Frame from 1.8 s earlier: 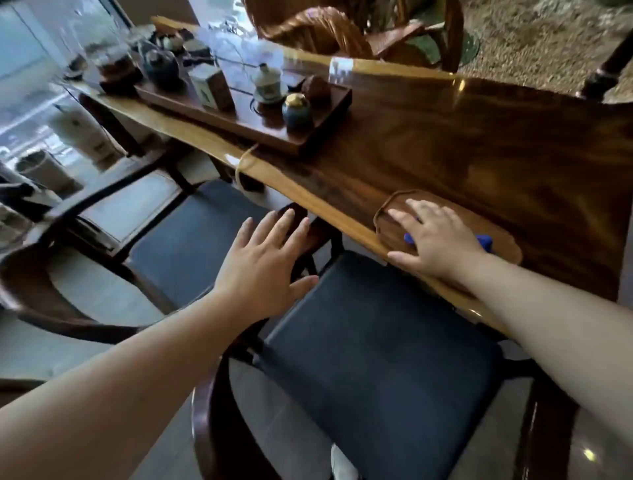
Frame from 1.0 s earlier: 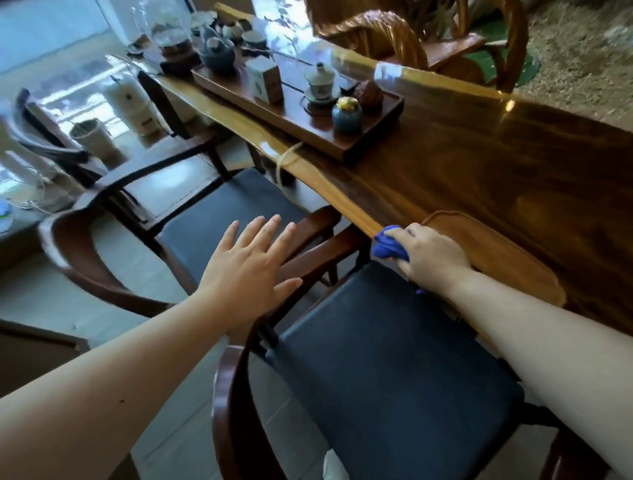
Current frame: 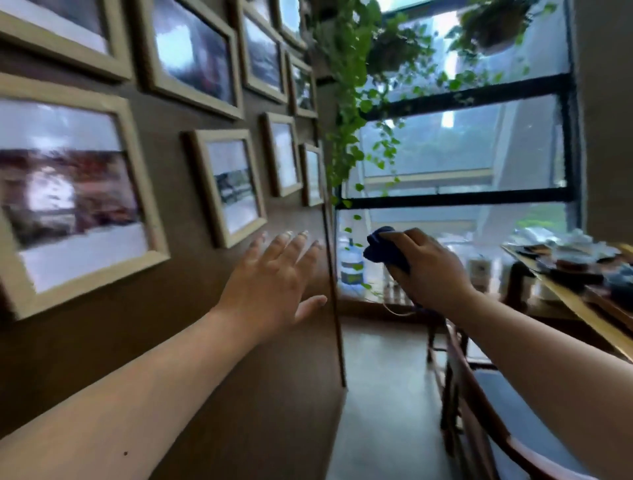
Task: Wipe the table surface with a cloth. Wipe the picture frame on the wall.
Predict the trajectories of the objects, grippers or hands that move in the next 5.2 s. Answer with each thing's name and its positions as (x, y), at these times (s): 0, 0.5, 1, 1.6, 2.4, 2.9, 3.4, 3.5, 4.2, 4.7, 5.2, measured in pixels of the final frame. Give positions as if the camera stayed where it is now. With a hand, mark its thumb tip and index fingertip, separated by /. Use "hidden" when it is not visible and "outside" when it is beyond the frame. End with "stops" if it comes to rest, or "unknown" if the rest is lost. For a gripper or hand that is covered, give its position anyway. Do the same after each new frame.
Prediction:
blue cloth: (388, 251) (222, 173) outside outside (77, 5) outside (112, 51) (116, 68) (14, 146) (87, 167) (112, 203)
left hand: (322, 300)/(311, 246) (132, 190)/(95, 123) outside outside outside outside outside outside outside outside outside
right hand: (388, 267)/(382, 236) (221, 191)/(214, 152) outside outside outside outside (91, 27)/(96, 13) (99, 45)/(102, 26) outside (74, 164)/(75, 141) (101, 204)/(103, 183)

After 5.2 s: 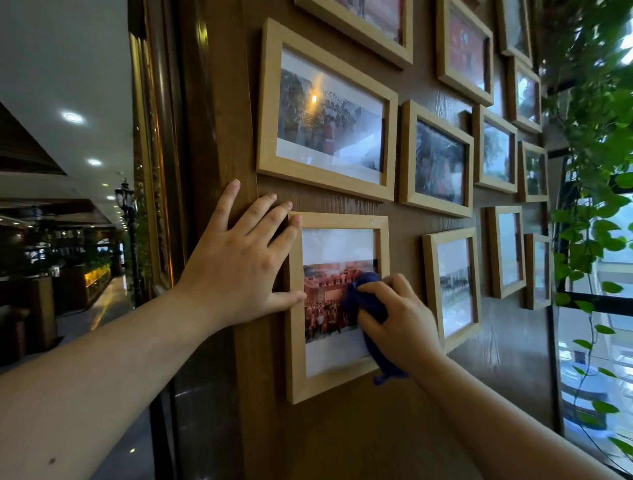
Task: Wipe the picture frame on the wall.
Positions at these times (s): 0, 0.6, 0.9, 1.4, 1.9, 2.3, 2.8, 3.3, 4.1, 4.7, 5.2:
blue cloth: (372, 315) (360, 360) (346, 380) (412, 354) (480, 293) (469, 269) (450, 277) (466, 292) (472, 325) (470, 355) (481, 269)
left hand: (305, 295)/(288, 221) (302, 296)/(287, 219) (303, 296)/(287, 217) (305, 299)/(297, 229) (440, 277)/(427, 231) (454, 271)/(446, 223) (450, 279)/(448, 224) (451, 282)/(445, 225) (449, 284)/(443, 225) (450, 284)/(442, 225) (463, 259)/(446, 215)
right hand: (356, 308)/(360, 288) (346, 358)/(346, 332) (332, 381)/(324, 352) (400, 352)/(399, 329) (477, 275)/(472, 260) (462, 259)/(473, 239) (442, 272)/(444, 247) (457, 287)/(455, 265) (465, 327)/(458, 305) (457, 346)/(446, 332) (473, 267)/(470, 244)

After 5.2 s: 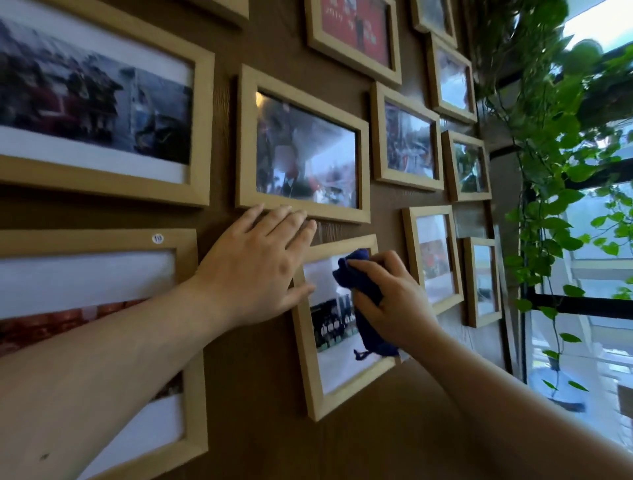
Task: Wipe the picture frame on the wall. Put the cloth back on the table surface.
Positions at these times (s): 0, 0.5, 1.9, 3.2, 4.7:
blue cloth: (363, 294) (296, 154) (325, 189) (368, 212) hidden
left hand: (317, 285)/(304, 223) (271, 189)/(242, 120) (269, 202)/(234, 144) (283, 201)/(254, 133) unknown
right hand: (353, 291)/(350, 260) (289, 138)/(295, 104) (313, 182)/(316, 159) (353, 204)/(352, 183) unknown

